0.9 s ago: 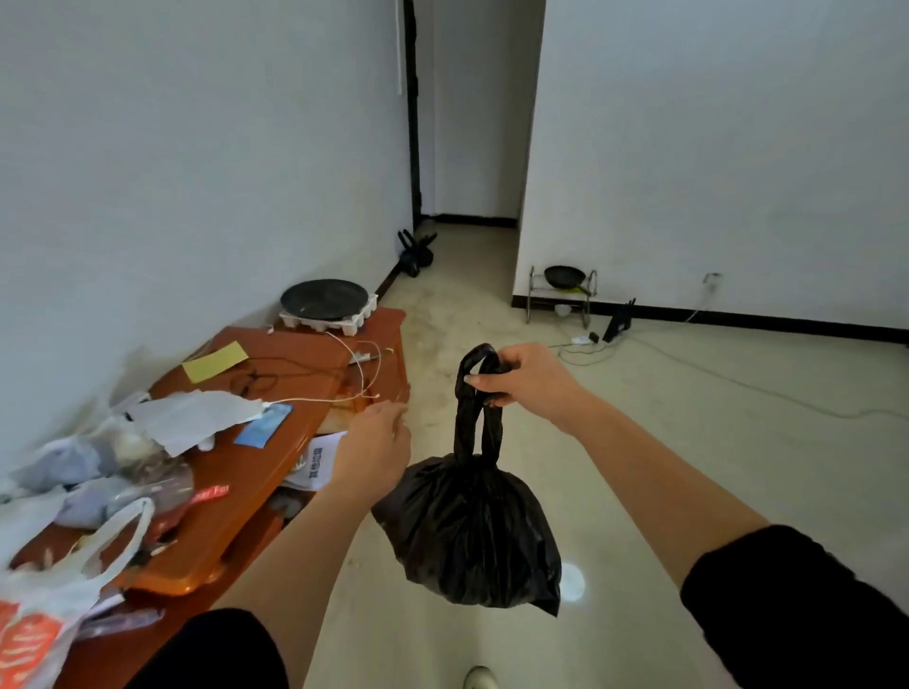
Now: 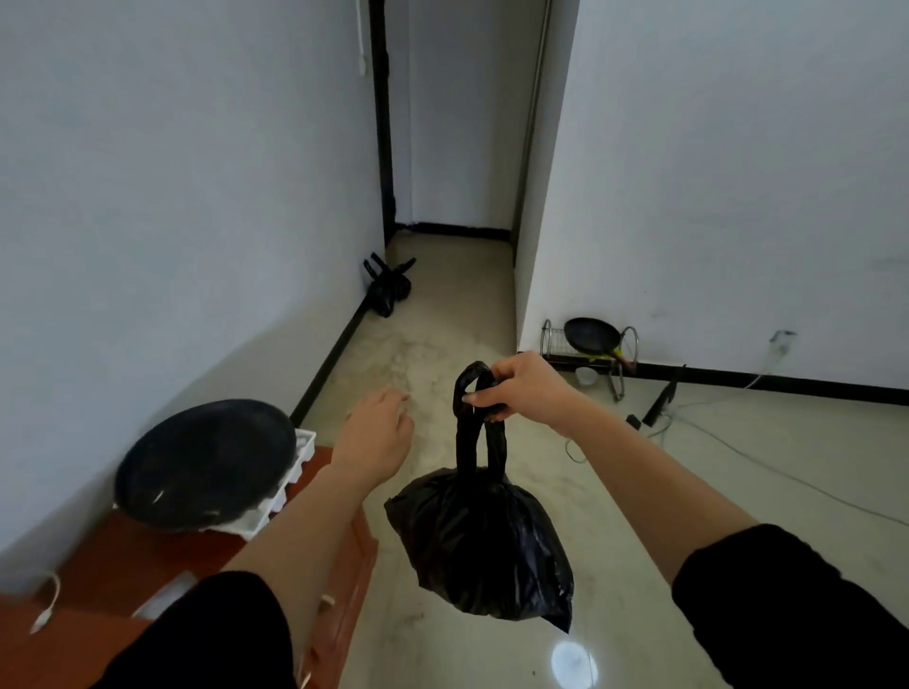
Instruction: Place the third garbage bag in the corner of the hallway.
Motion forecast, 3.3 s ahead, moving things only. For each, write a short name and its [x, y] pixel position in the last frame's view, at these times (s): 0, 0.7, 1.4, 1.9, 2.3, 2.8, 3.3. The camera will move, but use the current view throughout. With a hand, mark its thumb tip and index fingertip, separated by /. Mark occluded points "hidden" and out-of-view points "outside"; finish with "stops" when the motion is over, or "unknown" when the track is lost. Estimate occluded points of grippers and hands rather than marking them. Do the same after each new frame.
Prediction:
tied black garbage bag: [480, 537] [442, 268] [410, 210] [390, 202] [379, 217] [372, 258] [366, 271]
left hand: [404, 412]/[408, 392] [404, 238]/[402, 229] [382, 199]/[379, 194] [364, 193]/[358, 189] [355, 208]/[351, 203] [346, 237]/[347, 230] [347, 232]/[347, 231]
right hand: [465, 400]/[473, 397] [432, 223]/[433, 224] [404, 187]/[406, 187] [382, 189]/[383, 189] [374, 214]/[379, 212] [373, 255]/[378, 256] [375, 269]/[374, 264]

